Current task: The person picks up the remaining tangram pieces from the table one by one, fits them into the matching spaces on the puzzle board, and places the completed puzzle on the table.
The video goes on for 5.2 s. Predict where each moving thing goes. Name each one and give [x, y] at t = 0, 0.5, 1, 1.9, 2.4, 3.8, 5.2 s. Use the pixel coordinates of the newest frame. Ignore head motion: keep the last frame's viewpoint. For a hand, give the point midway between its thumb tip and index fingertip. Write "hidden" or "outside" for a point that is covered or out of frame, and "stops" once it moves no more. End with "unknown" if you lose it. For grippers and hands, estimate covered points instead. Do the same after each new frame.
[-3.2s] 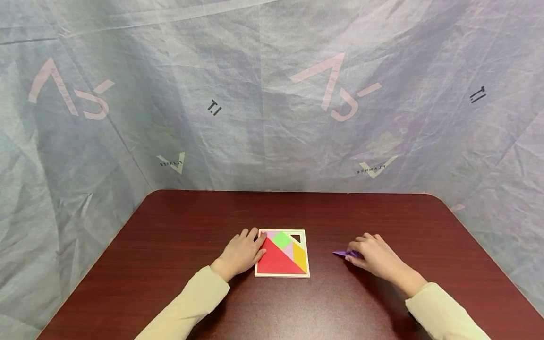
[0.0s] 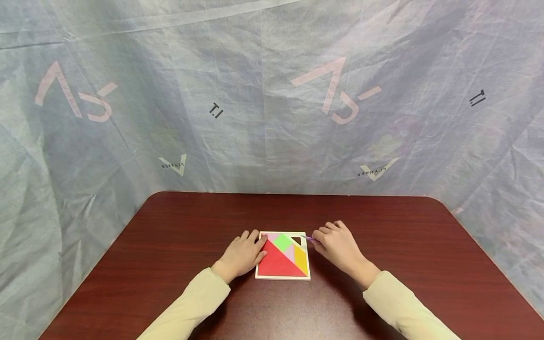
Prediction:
purple triangular tangram piece: [310, 239] [301, 236] [296, 234] stops
right hand: [316, 241] [308, 237] [303, 236] [297, 234] [296, 236] stops

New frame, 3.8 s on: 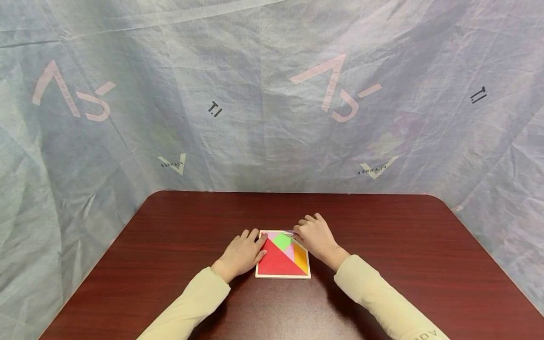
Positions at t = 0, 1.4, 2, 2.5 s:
right hand: [296, 235] [295, 239] [299, 242] [300, 246]

